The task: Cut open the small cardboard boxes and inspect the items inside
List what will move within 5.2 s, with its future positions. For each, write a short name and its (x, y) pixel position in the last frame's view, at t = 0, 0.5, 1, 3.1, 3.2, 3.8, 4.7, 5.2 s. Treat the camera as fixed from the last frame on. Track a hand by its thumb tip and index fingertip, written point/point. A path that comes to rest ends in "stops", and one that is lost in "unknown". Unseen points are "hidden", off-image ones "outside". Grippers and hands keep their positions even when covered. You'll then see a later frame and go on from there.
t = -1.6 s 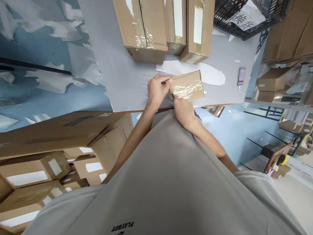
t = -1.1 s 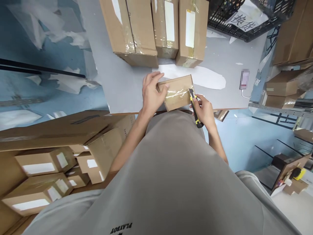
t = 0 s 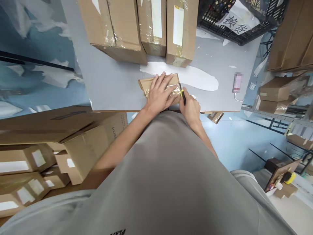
small taped cardboard box: (160, 90) (161, 90) (162, 92) (166, 91) (166, 90) (165, 90) (166, 90) (168, 89)
yellow and black utility knife: (183, 95) (182, 96) (183, 100) hidden hidden (158, 95) (153, 92) (156, 94)
left hand: (180, 97)/(180, 86) (180, 103)/(181, 86) (182, 105)/(182, 89) (145, 95)/(144, 86) (148, 95)/(146, 85) (149, 97)/(148, 86) (149, 94)/(148, 85) (150, 94)/(147, 85)
right hand: (182, 99)/(184, 86) (181, 101)/(185, 88) (183, 104)/(186, 93) unknown

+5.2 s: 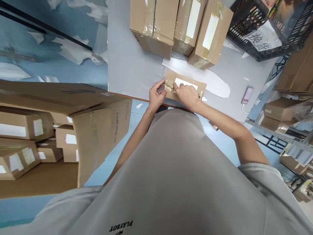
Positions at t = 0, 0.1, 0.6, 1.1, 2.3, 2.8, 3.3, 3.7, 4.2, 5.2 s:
yellow and black utility knife: (175, 89) (175, 89) (202, 96) (208, 100) (210, 90) (204, 87) (203, 88) (177, 95) (173, 94) (171, 92)
right hand: (180, 90)/(175, 85) (180, 90)/(176, 85) (203, 97)/(197, 92) (209, 101)/(206, 99) (203, 88)/(204, 92) (198, 84)/(199, 88) (200, 86)/(203, 84) (176, 97)/(175, 94) (171, 96)/(171, 95) (170, 95)/(171, 93)

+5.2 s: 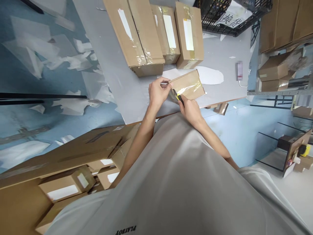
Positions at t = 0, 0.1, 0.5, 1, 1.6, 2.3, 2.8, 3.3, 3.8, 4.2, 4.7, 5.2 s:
yellow and black utility knife: (179, 98) (179, 98) (180, 99) (182, 99) (200, 95) (215, 80) (214, 80) (214, 81) (213, 83) (217, 82) (214, 79) (214, 80)
left hand: (171, 84)/(171, 82) (171, 84)/(171, 82) (171, 85)/(171, 83) (171, 83)/(171, 84) (173, 81)/(170, 80) (202, 84)/(197, 79) stops
right hand: (181, 101)/(180, 99) (180, 101)/(179, 99) (183, 102)/(181, 101) (186, 105)/(184, 105) (197, 101)/(194, 99) (205, 86)/(200, 85) (205, 87)/(202, 88) (206, 87)/(203, 88) (207, 90)/(204, 91) (207, 89)/(204, 89) (204, 85)/(201, 84) (204, 90)/(200, 91)

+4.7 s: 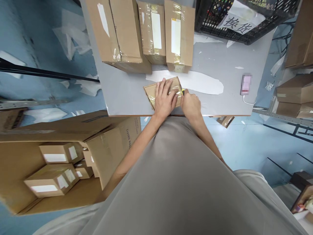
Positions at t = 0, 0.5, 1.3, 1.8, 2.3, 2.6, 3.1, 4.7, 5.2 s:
small taped cardboard box: (164, 93) (165, 93) (156, 97) (154, 97) (172, 97) (171, 100) (171, 97) (174, 100) (175, 98)
yellow and black utility knife: (184, 93) (186, 94) (208, 90) (209, 97) stops
left hand: (180, 95)/(179, 88) (180, 95)/(179, 88) (144, 102)/(129, 90) (123, 97)/(129, 96) unknown
right hand: (184, 96)/(184, 94) (185, 101)/(182, 101) (205, 94)/(207, 91) (176, 90)/(176, 92) (192, 98)/(191, 99) (189, 98)/(189, 101) (180, 90)/(183, 81) (194, 101)/(192, 92) (193, 96)/(193, 79)

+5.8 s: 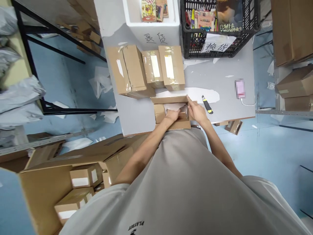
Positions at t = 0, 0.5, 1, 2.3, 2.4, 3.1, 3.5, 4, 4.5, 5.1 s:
small pink book with colorful cover: (174, 108) (166, 112) (151, 111) (161, 109) (165, 109) (171, 108) (182, 110) (171, 110) (174, 111) (171, 109)
left hand: (180, 115)/(182, 113) (162, 113)/(159, 113) (146, 115)/(146, 112) (149, 115)/(152, 116) (153, 116)/(154, 117) (174, 118)/(170, 114) (175, 117)/(170, 110) (171, 116)/(169, 113) (167, 116)/(163, 108) (169, 119)/(170, 114)
right hand: (190, 107)/(188, 94) (187, 103)/(185, 102) (163, 108)/(172, 113) (167, 111)/(171, 114) (172, 111)/(175, 113) (174, 117)/(174, 111) (183, 113)/(181, 111) (181, 115)/(179, 107) (180, 115)/(176, 109) (175, 119)/(173, 108)

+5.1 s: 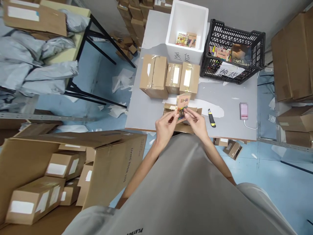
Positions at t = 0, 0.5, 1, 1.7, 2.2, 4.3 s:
left hand: (179, 115)/(180, 113) (178, 115)/(178, 113) (179, 115)/(181, 113) (177, 112)/(176, 111) (177, 113)/(175, 106) (180, 107)/(186, 110)
right hand: (185, 115)/(184, 108) (189, 113)/(185, 112) (183, 117)/(182, 111) (190, 112)/(188, 111) (195, 112)/(194, 108) (179, 118)/(176, 117)

